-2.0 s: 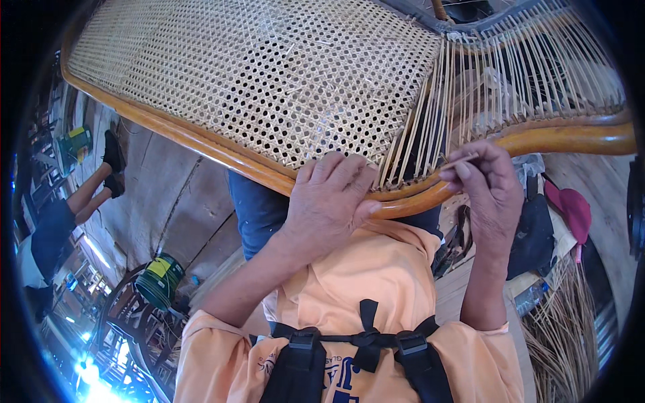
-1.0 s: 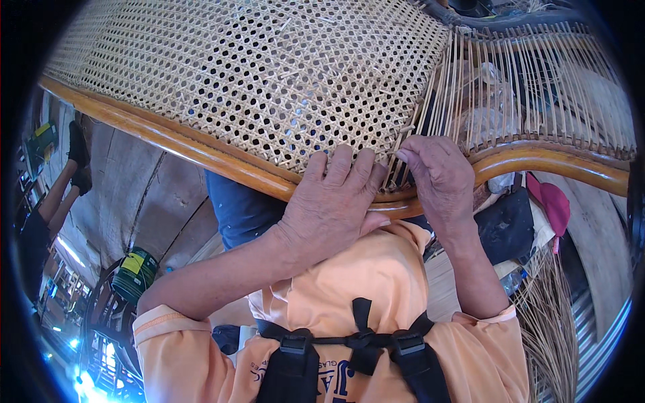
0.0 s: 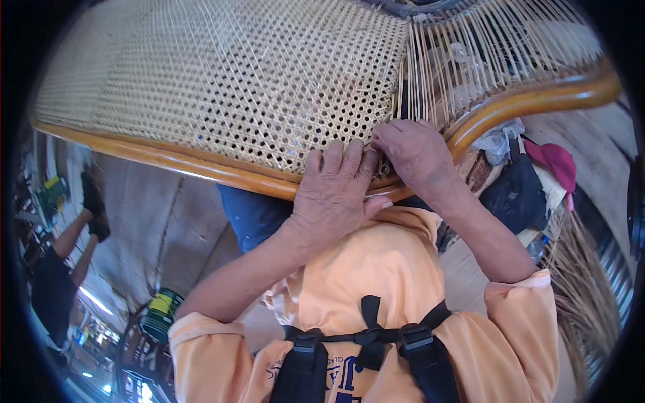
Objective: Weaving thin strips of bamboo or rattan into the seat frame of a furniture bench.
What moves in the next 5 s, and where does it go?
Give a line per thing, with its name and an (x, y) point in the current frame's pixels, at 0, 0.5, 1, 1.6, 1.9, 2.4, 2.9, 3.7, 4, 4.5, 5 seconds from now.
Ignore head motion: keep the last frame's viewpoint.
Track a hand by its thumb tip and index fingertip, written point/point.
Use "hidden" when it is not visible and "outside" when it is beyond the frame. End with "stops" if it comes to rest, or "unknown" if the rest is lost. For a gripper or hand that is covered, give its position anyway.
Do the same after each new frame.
rattan bench with woven cane panel: (171, 60) (150, 56) (101, 89) (101, 89) (101, 89) (101, 89) (113, 46) outside hidden hidden hidden
left hand: (385, 202)/(372, 154) (321, 188)/(320, 171) (370, 221)/(355, 211) (380, 227)/(358, 211) (380, 227)/(359, 211) (191, 181)/(205, 176) (109, 122)/(128, 114) (141, 71)/(158, 56) (142, 49)/(161, 40) (281, 96)/(312, 88) (44, 268)/(43, 258)
right hand: (384, 150)/(385, 144) (495, 181)/(498, 169) (431, 172)/(427, 168) (432, 167)/(428, 162) (443, 160)/(437, 162) (449, 165)/(423, 164) (422, 168)/(410, 154) (475, 58)/(466, 52) (457, 60)/(447, 55) (424, 54)/(402, 48) (471, 84)/(448, 74)

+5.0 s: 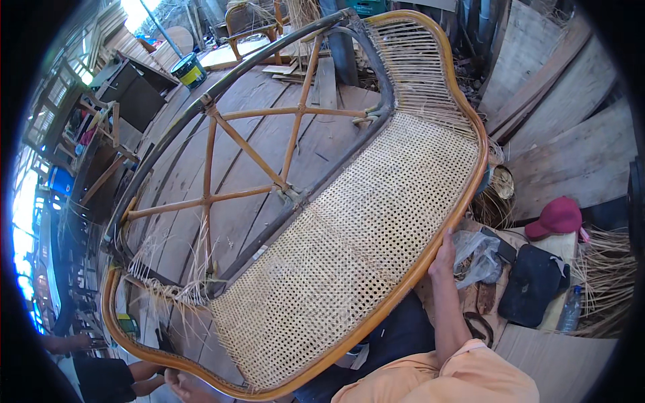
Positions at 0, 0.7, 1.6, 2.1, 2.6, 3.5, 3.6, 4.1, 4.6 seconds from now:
rattan bench with woven cane panel: (328, 227) (297, 241) (296, 267) (289, 283) (296, 276) (300, 274) (299, 276) (288, 274) (303, 247)
left hand: (177, 377)/(169, 371) (211, 373)/(217, 375) outside/(249, 401) outside/(247, 400) outside/(245, 401) outside/(245, 402) outside/(246, 402) outside/(247, 401) outside/(248, 402)
right hand: (451, 227)/(438, 227) (445, 230)/(435, 228) (417, 245)/(412, 246) (415, 239)/(414, 240) (409, 242)/(409, 242) (410, 241)/(409, 243) (411, 241)/(408, 242) (420, 237)/(416, 236) (405, 295)/(408, 280)

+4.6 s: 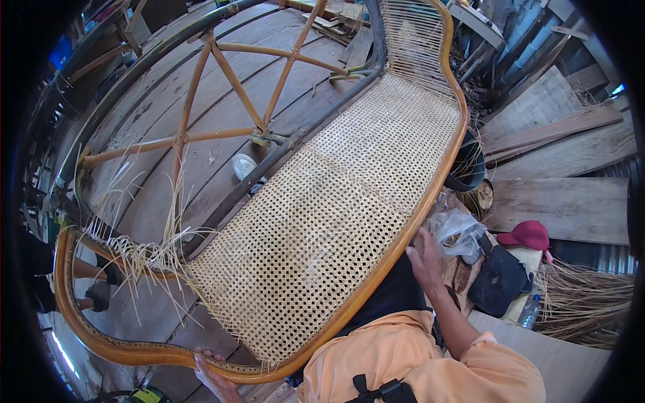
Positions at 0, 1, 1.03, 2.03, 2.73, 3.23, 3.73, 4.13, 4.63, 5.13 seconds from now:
rattan bench with woven cane panel: (322, 169) (317, 170) (317, 170) (312, 174) (338, 158) (331, 160) (327, 162) (286, 193) (294, 188) (316, 161)
left hand: (194, 355)/(199, 350) (190, 354)/(202, 352) (190, 354)/(202, 352) (211, 294)/(209, 292) (233, 283)/(231, 283) (241, 295)/(240, 293) (244, 301)/(243, 299) (241, 308)/(240, 303) (220, 309)/(221, 299) (232, 340)/(239, 321)
right hand: (410, 244)/(412, 232) (446, 383)/(368, 402) (448, 379)/(373, 399) (401, 231)/(402, 226) (470, 145)/(475, 129) (460, 139)/(468, 121) (462, 140)/(463, 124) (467, 159)/(469, 150) (410, 239)/(416, 229) (470, 162)/(473, 162)

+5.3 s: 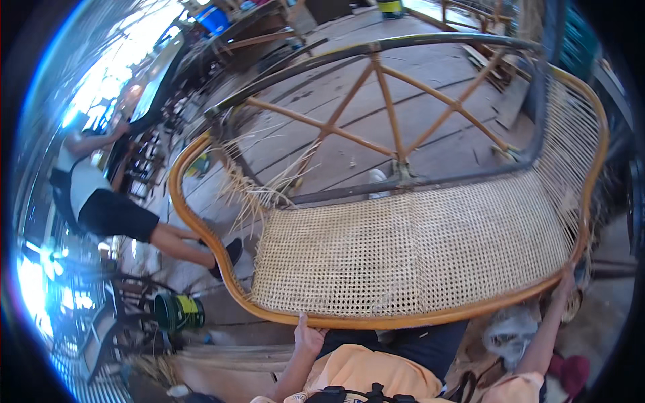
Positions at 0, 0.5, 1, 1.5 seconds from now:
rattan bench with woven cane panel: (413, 222) (415, 207) (413, 213) (386, 207)
left hand: (299, 314)/(307, 310) (265, 274)/(267, 267) (248, 239)/(255, 238) (276, 258)/(279, 261)
right hand: (570, 261)/(563, 264) (550, 279)/(542, 281) (528, 318)/(521, 317) (539, 326)/(532, 332)

